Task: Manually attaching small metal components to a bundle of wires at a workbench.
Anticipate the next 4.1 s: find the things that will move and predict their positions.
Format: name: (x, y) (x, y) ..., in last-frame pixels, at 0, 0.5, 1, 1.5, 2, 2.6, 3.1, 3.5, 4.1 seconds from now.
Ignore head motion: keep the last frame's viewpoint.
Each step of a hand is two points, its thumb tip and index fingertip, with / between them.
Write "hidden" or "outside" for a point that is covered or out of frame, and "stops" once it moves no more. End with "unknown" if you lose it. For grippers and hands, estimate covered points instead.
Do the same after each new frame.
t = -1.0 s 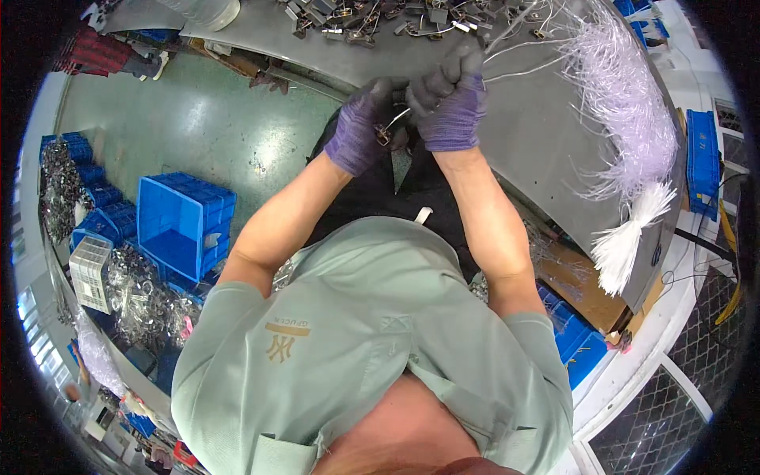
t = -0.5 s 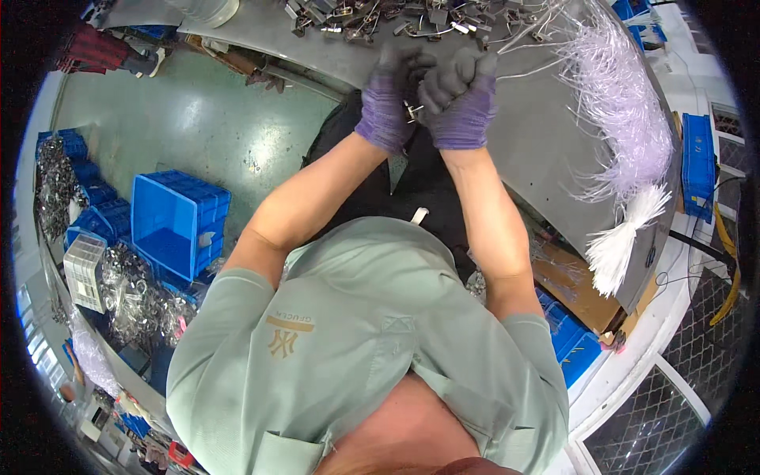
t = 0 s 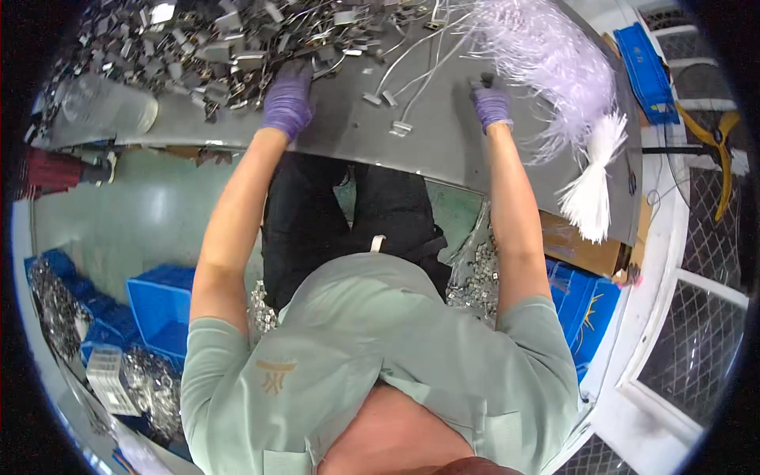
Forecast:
grey wire with metal end piece: (332, 67) (342, 76) (307, 100) (289, 150) (286, 143) (281, 139) (284, 140) (292, 138) (314, 139)
left hand: (316, 90)/(313, 66) (317, 114)/(316, 97) (309, 160)/(317, 146) (265, 232)/(275, 218) (237, 277)/(240, 264) (230, 271)/(223, 254) (232, 267)/(226, 249) (233, 265)/(227, 246) (267, 237)/(275, 217)
right hand: (474, 80)/(483, 75) (513, 89)/(520, 93) (502, 101)/(500, 105) (342, 115)/(345, 107) (354, 54)/(351, 53) (381, 42)/(376, 42) (402, 41)/(391, 46) (416, 41)/(405, 44) (339, 88)/(344, 88)

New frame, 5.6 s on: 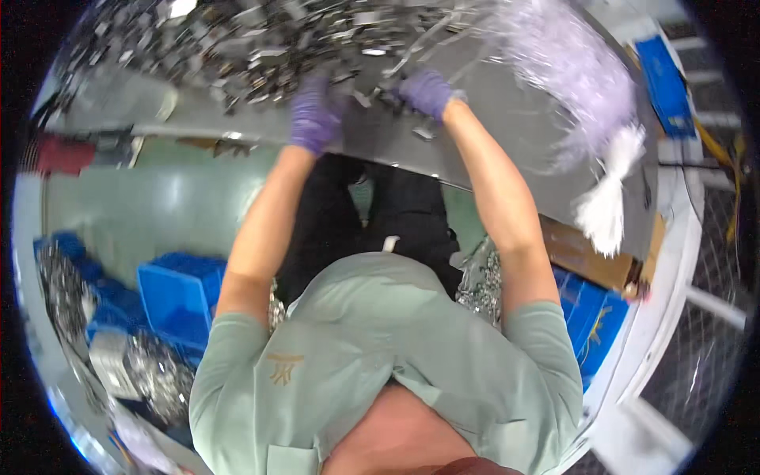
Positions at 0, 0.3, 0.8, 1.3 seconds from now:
grey wire with metal end piece: hidden hidden (314, 75) (293, 129)
left hand: (351, 85)/(339, 70) (352, 77)/(338, 65) (311, 109)/(306, 98) (261, 199)/(265, 208)
right hand: (388, 87)/(397, 88) (514, 103)/(521, 105) (522, 106)/(520, 112) (467, 122)/(473, 116)

